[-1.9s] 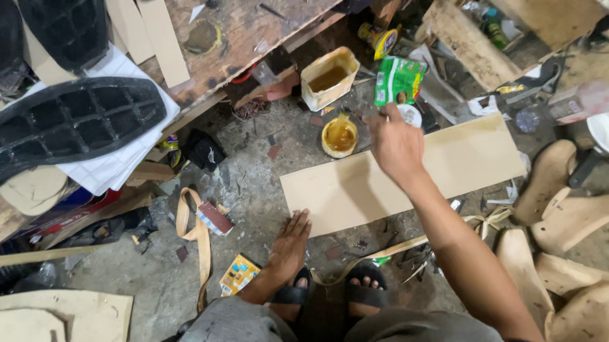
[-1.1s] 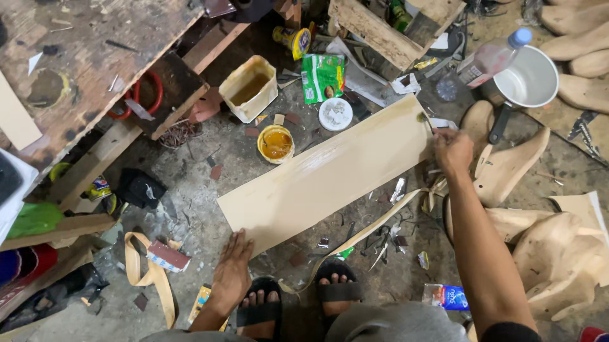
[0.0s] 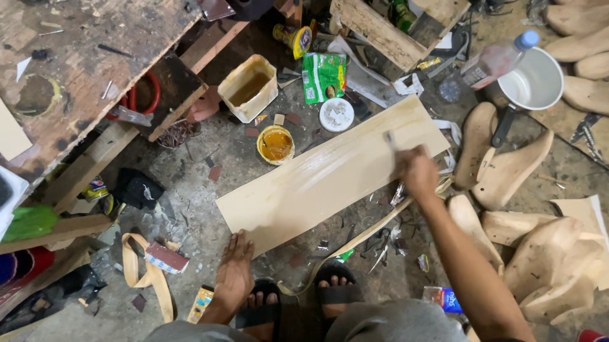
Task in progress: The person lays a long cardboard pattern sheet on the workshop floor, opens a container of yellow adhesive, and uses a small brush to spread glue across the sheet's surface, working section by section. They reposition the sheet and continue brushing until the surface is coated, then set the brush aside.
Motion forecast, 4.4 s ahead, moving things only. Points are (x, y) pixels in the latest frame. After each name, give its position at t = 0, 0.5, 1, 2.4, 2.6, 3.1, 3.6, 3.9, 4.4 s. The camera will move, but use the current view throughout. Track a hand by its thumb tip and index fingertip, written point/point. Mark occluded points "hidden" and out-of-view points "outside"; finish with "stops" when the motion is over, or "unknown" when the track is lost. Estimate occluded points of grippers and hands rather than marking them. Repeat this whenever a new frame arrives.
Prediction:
small glue brush: (392, 144) (423, 129) (415, 109) (305, 164) (343, 163) (425, 161) (416, 166) (353, 206) (412, 164)
long cardboard sheet: (332, 176) (332, 176) (332, 176) (337, 177) (337, 177) (308, 184) stops
left hand: (243, 269)/(250, 240) (241, 269)/(250, 240) (240, 268)/(249, 241) (242, 206)/(232, 186) (243, 208)/(232, 192) (219, 239)/(221, 220) (220, 256)/(230, 235) stops
right hand: (408, 160)/(407, 157) (420, 138)/(419, 138) (419, 119)/(417, 115) (327, 160)/(320, 157) (418, 123)/(420, 114) (434, 177)/(434, 167) (421, 186)/(421, 178) (363, 229)/(359, 222) (416, 186)/(414, 180)

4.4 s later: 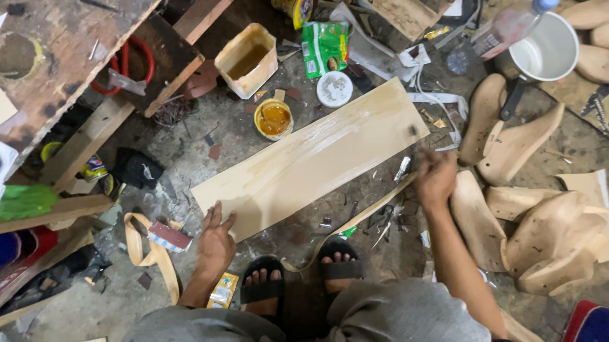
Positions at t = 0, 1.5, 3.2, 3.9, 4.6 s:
small glue brush: (417, 139) (443, 116) (383, 133) (415, 131) (423, 125)
right hand: (420, 162)/(418, 156) (438, 137)/(437, 131) (392, 150)/(389, 148) (416, 148)/(415, 144) (432, 140)/(428, 136)

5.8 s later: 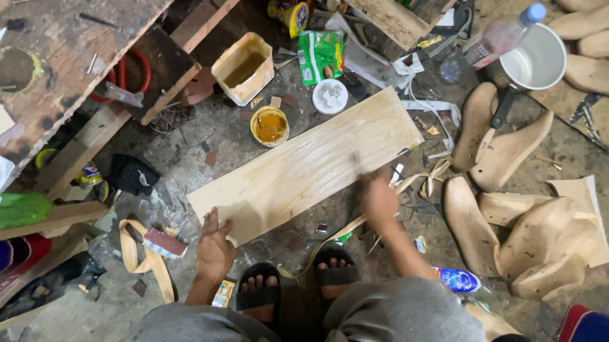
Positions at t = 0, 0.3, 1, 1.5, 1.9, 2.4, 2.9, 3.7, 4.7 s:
small glue brush: (359, 164) (272, 231) (312, 195) (306, 215) (301, 220) (319, 197) (368, 176) (510, 232) (347, 180)
small brown square scrap: hidden hidden hidden hidden (285, 215) (262, 224) (264, 227) hidden (307, 167)
left hand: (225, 241)/(231, 220) (225, 242)/(231, 219) (225, 242)/(220, 219) (226, 242)/(221, 218) (226, 241)/(222, 217) (224, 238)/(223, 217) (263, 233)/(261, 228) (252, 248)/(251, 242) (323, 196)/(307, 162)
right hand: (368, 183)/(372, 179) (293, 245)/(283, 237) (321, 226)/(312, 214) (334, 231)/(326, 217) (314, 240)/(308, 237) (348, 204)/(342, 196) (377, 197)/(375, 188) (519, 240)/(508, 232) (372, 203)/(364, 191)

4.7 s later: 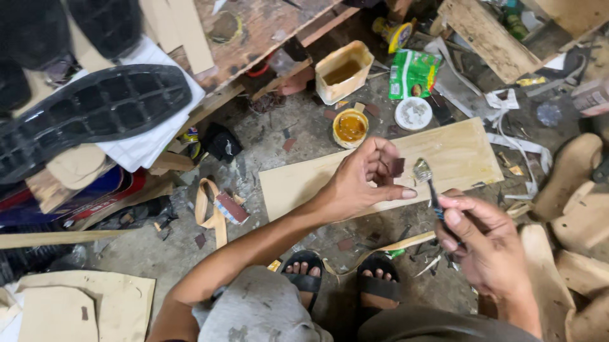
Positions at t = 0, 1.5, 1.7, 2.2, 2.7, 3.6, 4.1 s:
small glue brush: (431, 190) (363, 118) (382, 123) (458, 142) (376, 161) (312, 178) (338, 185)
left hand: (410, 196)/(399, 162) (318, 212)/(320, 184) (314, 206)/(314, 180) (319, 226)/(323, 208) (317, 242)/(321, 224) (315, 246)/(320, 227) (318, 271)/(318, 240)
right hand: (453, 218)/(447, 204) (376, 118)/(377, 122) (391, 114)/(391, 114) (460, 154)/(460, 142) (384, 177)/(381, 171) (332, 189)/(322, 181) (362, 200)/(356, 192)

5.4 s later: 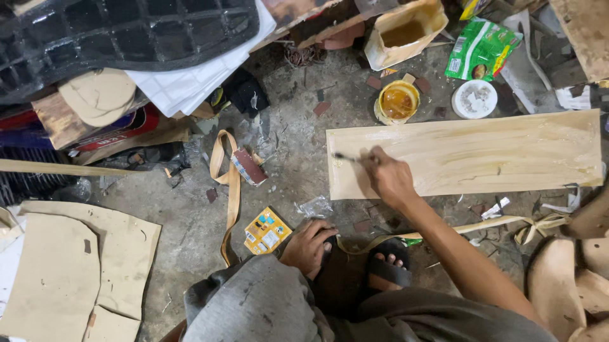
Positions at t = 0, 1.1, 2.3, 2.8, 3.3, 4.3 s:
small glue brush: (347, 159) (407, 203) (377, 183) (396, 106) (413, 134) (446, 188)
clear plastic scrap: (315, 207) (315, 207) (333, 177) (253, 150) stops
left hand: (327, 247)/(336, 232) (328, 246)/(335, 237) (326, 180)/(324, 148) (268, 180)/(268, 156) (313, 177)/(315, 160) (317, 167)/(323, 146)
right hand: (371, 170)/(361, 162) (415, 220)/(414, 210) (396, 202)/(392, 190) (412, 109)/(412, 111) (562, 141)/(566, 128) (449, 206)/(442, 202)

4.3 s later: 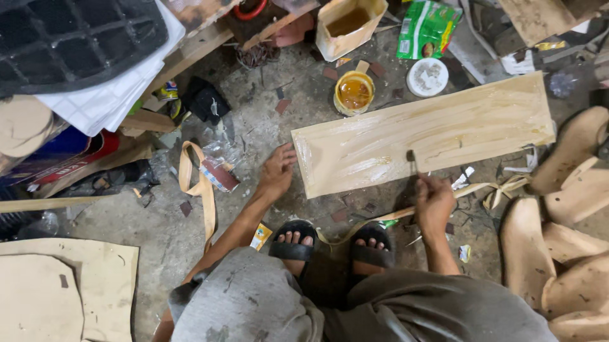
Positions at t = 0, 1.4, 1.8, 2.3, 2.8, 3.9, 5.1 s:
small glue brush: (414, 165) (381, 136) (365, 133) (335, 152) (372, 68) (320, 154) (353, 129)
right hand: (419, 182)/(412, 179) (380, 161)/(380, 153) (363, 163)/(363, 151) (368, 154)/(360, 138) (383, 94)/(377, 91) (344, 161)/(338, 158) (358, 145)/(354, 140)

